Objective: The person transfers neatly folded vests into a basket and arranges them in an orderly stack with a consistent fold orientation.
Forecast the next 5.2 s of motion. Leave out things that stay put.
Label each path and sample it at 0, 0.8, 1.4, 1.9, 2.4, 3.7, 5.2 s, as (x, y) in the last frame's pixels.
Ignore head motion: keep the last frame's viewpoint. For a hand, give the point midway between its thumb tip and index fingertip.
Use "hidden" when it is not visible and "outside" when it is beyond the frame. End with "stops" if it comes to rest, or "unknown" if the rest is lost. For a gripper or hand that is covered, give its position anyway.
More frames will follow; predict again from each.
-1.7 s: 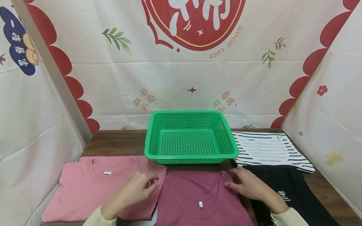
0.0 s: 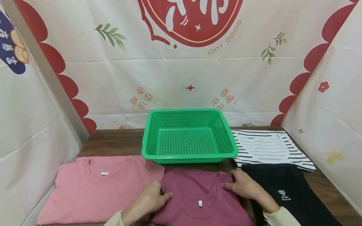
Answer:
dark mauve folded vest: (200, 201) (200, 201) (200, 201) (200, 201) (200, 204) (201, 200) (196, 162)
left hand: (173, 196) (177, 191) (176, 184) (182, 185) (182, 184) (178, 180) (170, 148)
right hand: (231, 184) (230, 182) (231, 180) (228, 185) (226, 189) (235, 179) (229, 140)

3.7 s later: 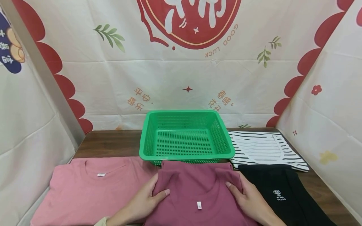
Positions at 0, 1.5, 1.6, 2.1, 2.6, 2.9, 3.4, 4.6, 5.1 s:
dark mauve folded vest: (199, 200) (194, 162) (193, 160) (190, 153) (188, 146) (188, 142) (187, 138) stops
left hand: (176, 180) (169, 149) (168, 147) (166, 141) (166, 137) (167, 134) (167, 130) stops
right hand: (232, 179) (227, 141) (226, 139) (221, 132) (219, 131) (218, 128) (216, 125) stops

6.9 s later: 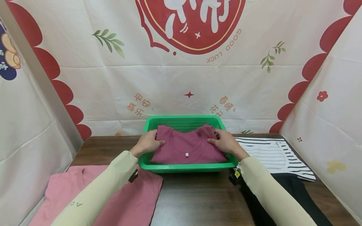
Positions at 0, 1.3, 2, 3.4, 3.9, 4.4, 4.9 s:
left hand: (170, 137) (166, 142) (167, 142) (156, 146) (142, 150) (122, 161) (96, 172)
right hand: (215, 138) (216, 138) (214, 140) (185, 158) (171, 170) (164, 185) (165, 190)

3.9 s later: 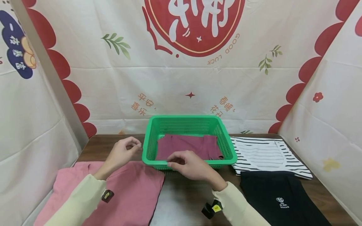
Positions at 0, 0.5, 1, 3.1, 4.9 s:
left hand: (146, 146) (127, 157) (102, 167) (73, 188) unknown
right hand: (173, 165) (166, 180) (167, 185) (155, 190) (149, 187)

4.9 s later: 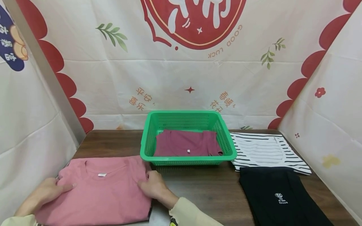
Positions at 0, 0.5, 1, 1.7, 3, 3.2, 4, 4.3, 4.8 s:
light pink folded shirt: (98, 191) (99, 191) (98, 191) (98, 191) (93, 193) (92, 192) (95, 185) (98, 182) (102, 178)
right hand: (148, 184) (146, 183) (147, 183) (146, 181) (134, 184) (133, 184) (139, 176) (143, 172) (148, 168)

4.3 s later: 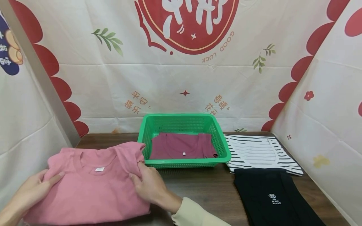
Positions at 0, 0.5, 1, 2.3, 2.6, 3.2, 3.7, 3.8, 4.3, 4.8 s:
light pink folded shirt: (92, 186) (97, 181) (103, 175) (126, 161) (132, 158) (145, 153) (154, 150) (157, 149) (166, 147) (174, 143)
left hand: (66, 172) (70, 170) (75, 167) (98, 153) (102, 150) (116, 143) (125, 140) (127, 139) (137, 136) (145, 134)
right hand: (138, 175) (143, 171) (149, 164) (173, 148) (178, 145) (191, 141) (200, 138) (202, 138) (210, 136) (216, 132)

